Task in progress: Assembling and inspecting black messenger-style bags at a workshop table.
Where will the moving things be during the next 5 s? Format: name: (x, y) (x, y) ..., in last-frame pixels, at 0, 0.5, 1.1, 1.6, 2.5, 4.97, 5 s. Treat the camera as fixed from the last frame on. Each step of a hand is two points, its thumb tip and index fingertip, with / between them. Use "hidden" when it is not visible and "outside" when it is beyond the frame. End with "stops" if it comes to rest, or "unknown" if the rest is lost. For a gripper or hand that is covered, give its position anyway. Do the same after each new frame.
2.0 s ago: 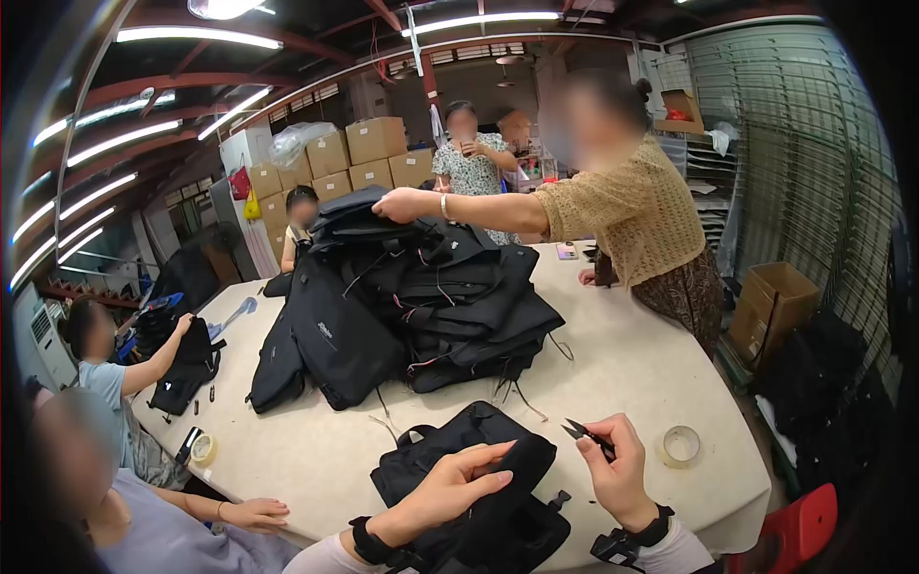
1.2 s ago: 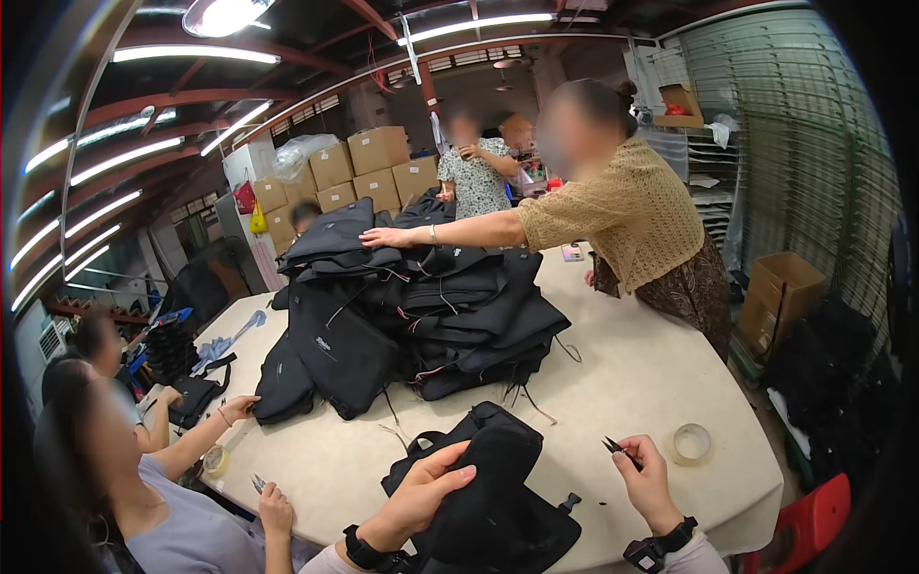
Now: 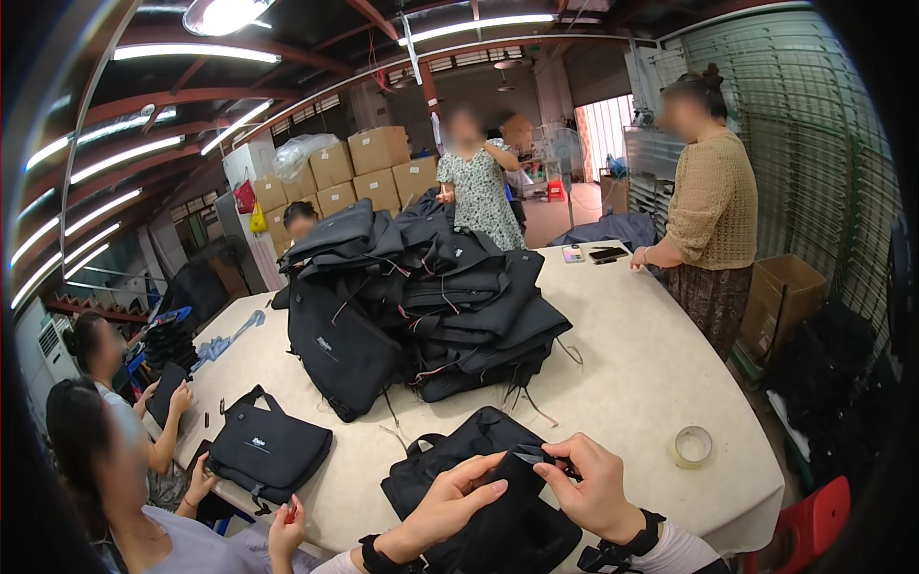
black messenger bag with foil lining: (481, 498) (480, 495) (480, 492) (479, 494) (464, 490) (473, 413) (460, 405)
black thread snips: (546, 458) (563, 451) (549, 462) (551, 464) (661, 182) (659, 481) (659, 481)
left hand: (504, 484)/(510, 454) (507, 481)/(512, 453) (513, 482)/(518, 452) (515, 482)/(518, 454) (537, 485)/(543, 450) (381, 416)/(385, 379) (374, 418)/(378, 378)
right hand: (539, 465)/(550, 451) (542, 453)/(554, 443) (538, 463)/(547, 453) (540, 464)/(548, 455) (644, 187)/(641, 223) (515, 524)/(499, 482) (513, 509)/(502, 464)

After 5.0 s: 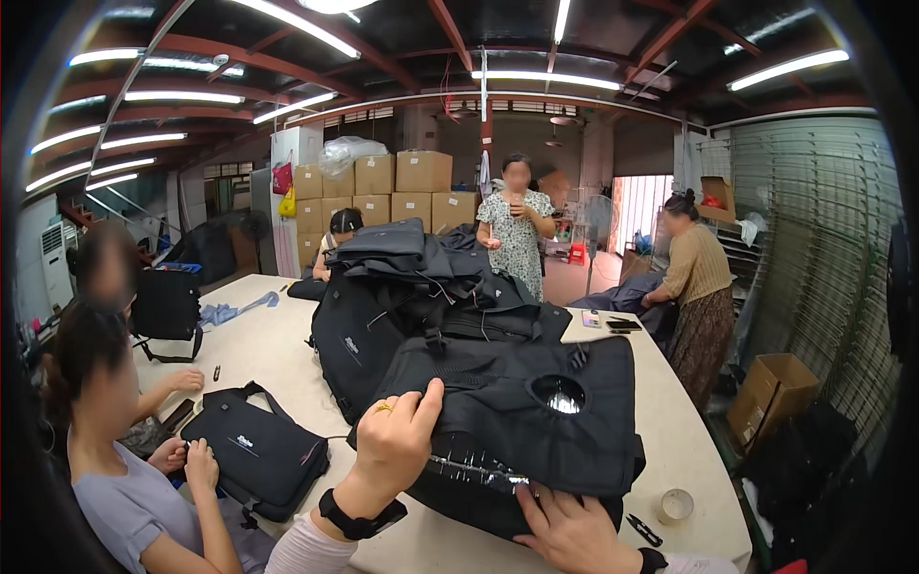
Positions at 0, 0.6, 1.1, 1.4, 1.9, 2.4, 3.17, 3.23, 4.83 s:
black messenger bag with foil lining: (505, 430) (495, 393) (509, 378) (514, 386) (495, 365) (414, 293) (454, 286) (458, 301) (454, 441)
left hand: (419, 426)/(438, 389) (406, 449)/(419, 417) (468, 496)/(487, 476) (495, 500)/(499, 472) (484, 461)/(479, 436) (441, 451)/(444, 426) (435, 340)/(447, 323) (446, 345)/(457, 329) (460, 475)/(450, 474)
right hand: (526, 535)/(525, 492) (522, 441)/(548, 387) (500, 478)/(502, 444) (490, 464)/(480, 440) (578, 447)/(524, 428) (557, 406)/(517, 369) (649, 327)/(630, 303) (656, 330)/(635, 300) (774, 206)/(775, 196)

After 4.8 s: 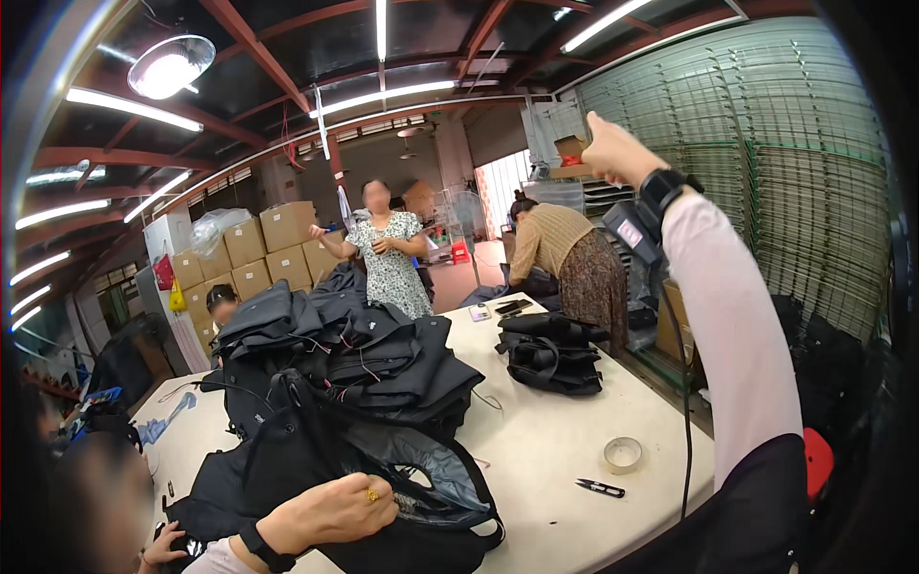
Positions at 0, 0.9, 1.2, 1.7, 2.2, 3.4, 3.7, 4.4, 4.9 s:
black messenger bag with foil lining: (359, 481) (362, 475) (368, 468) (359, 467) (350, 467) (346, 444) (340, 450) (409, 525) (412, 540)
left hand: (378, 508)/(369, 510) (386, 510)/(378, 507) (383, 513)/(376, 501) (434, 536)/(423, 491) (422, 535)/(413, 496) (403, 549)/(411, 505) (407, 551)/(414, 505) outside outside
right hand: (593, 153)/(595, 142) (415, 449)/(408, 412) (427, 401)/(410, 393) (439, 384)/(419, 370) (454, 370)/(430, 357) (478, 358)/(451, 337) (463, 354)/(441, 340) (459, 433)/(444, 427) (461, 448)/(441, 441)

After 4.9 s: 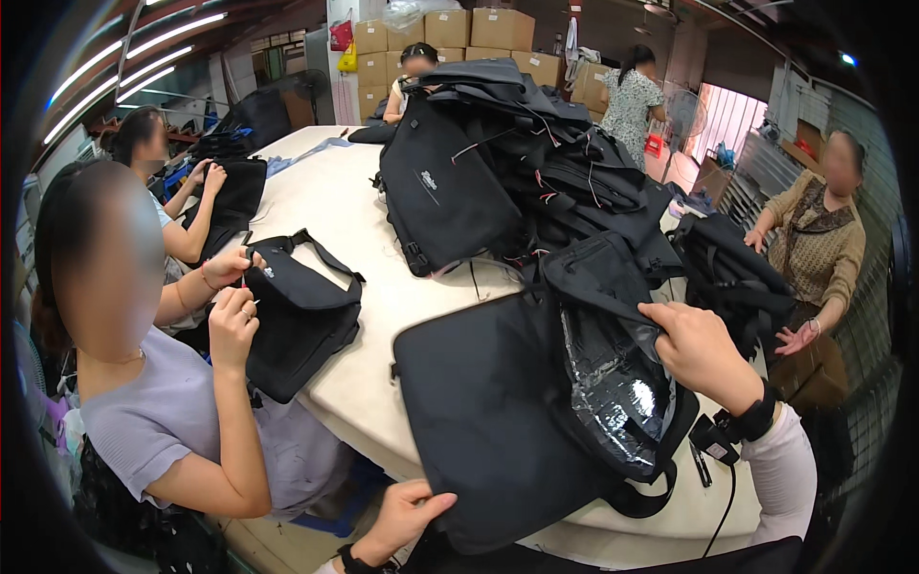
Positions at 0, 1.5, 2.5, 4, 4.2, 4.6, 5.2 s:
black messenger bag with foil lining: (543, 402) (511, 404) (488, 409) (567, 413) (561, 413) (534, 422) (540, 429)
left hand: (452, 495)/(455, 496) (426, 513)/(417, 517) (408, 502)/(418, 487) (544, 459)/(557, 422) (483, 442)/(476, 421) (447, 402)/(448, 360) (410, 450)/(422, 418)
right hand: (666, 334)/(647, 312) (574, 389)/(567, 379) (599, 380)/(584, 348) (647, 423)/(639, 417) (642, 425)/(637, 419) (606, 496)/(595, 475) (695, 473)/(704, 455)

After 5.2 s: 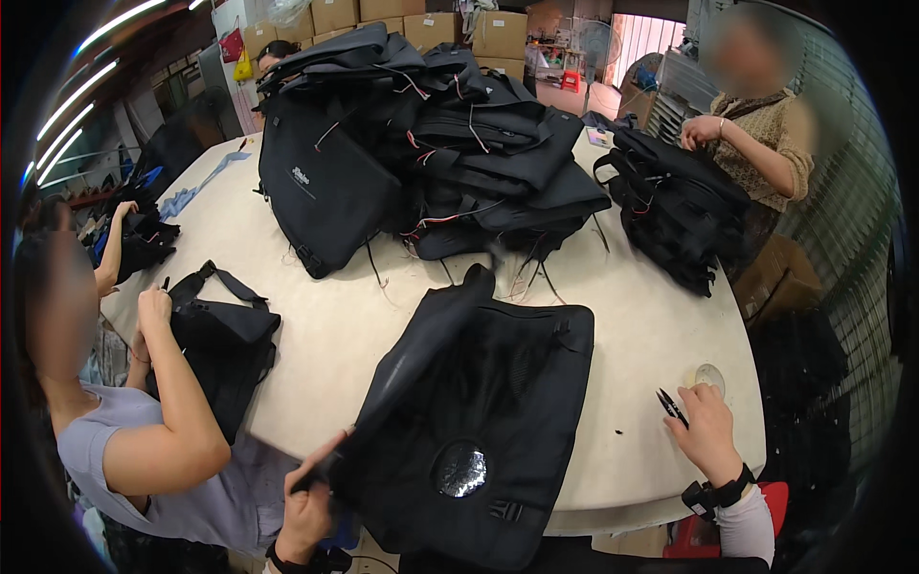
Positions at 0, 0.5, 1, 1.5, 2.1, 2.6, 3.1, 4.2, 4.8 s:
black messenger bag with foil lining: (467, 423) (420, 412) (406, 400) (392, 394) (394, 383) (399, 380) (396, 379) stops
black thread snips: (672, 408) (688, 394) (536, 348) (536, 424) (503, 344) (496, 317) (473, 316) (392, 161) (500, 312)
left hand: (334, 476)/(337, 440) (284, 448)/(298, 425) (262, 446)/(282, 417) (270, 444)/(285, 419) (362, 488)/(337, 448) (359, 486)/(341, 451) (363, 484)/(348, 452) (343, 472)/(332, 442) (332, 466)/(323, 437)
right hand: (668, 425)/(674, 404) (694, 401)/(693, 405) (534, 353)/(564, 438) (531, 436)/(519, 453) (506, 361)/(496, 346) (490, 330)/(506, 318) (475, 331)/(484, 325) (411, 136)/(389, 183) (501, 317)/(507, 313)

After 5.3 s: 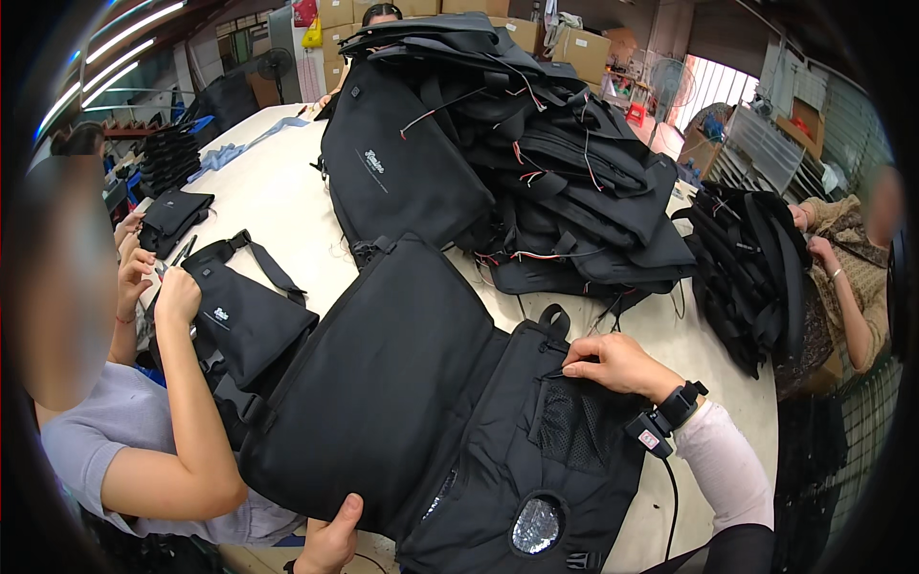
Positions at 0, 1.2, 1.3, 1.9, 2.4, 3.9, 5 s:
black messenger bag with foil lining: (445, 416) (449, 436) (447, 438) (451, 455) (482, 458) (500, 451) (501, 450)
black thread snips: (574, 369) (692, 413) (691, 422) (678, 465) (675, 456) (620, 533) (605, 529)
left hand: (359, 498)/(351, 462) (355, 479)/(351, 444) (356, 479)/(353, 441) (351, 469)/(363, 443) outside (598, 520)/(554, 517) (594, 520)/(552, 518)
right hand: (568, 372)/(570, 366) (689, 420)/(693, 417) (690, 429)/(694, 426) (679, 475)/(679, 468) (690, 468)/(687, 452) (620, 546)/(630, 529) (611, 538)/(616, 523)

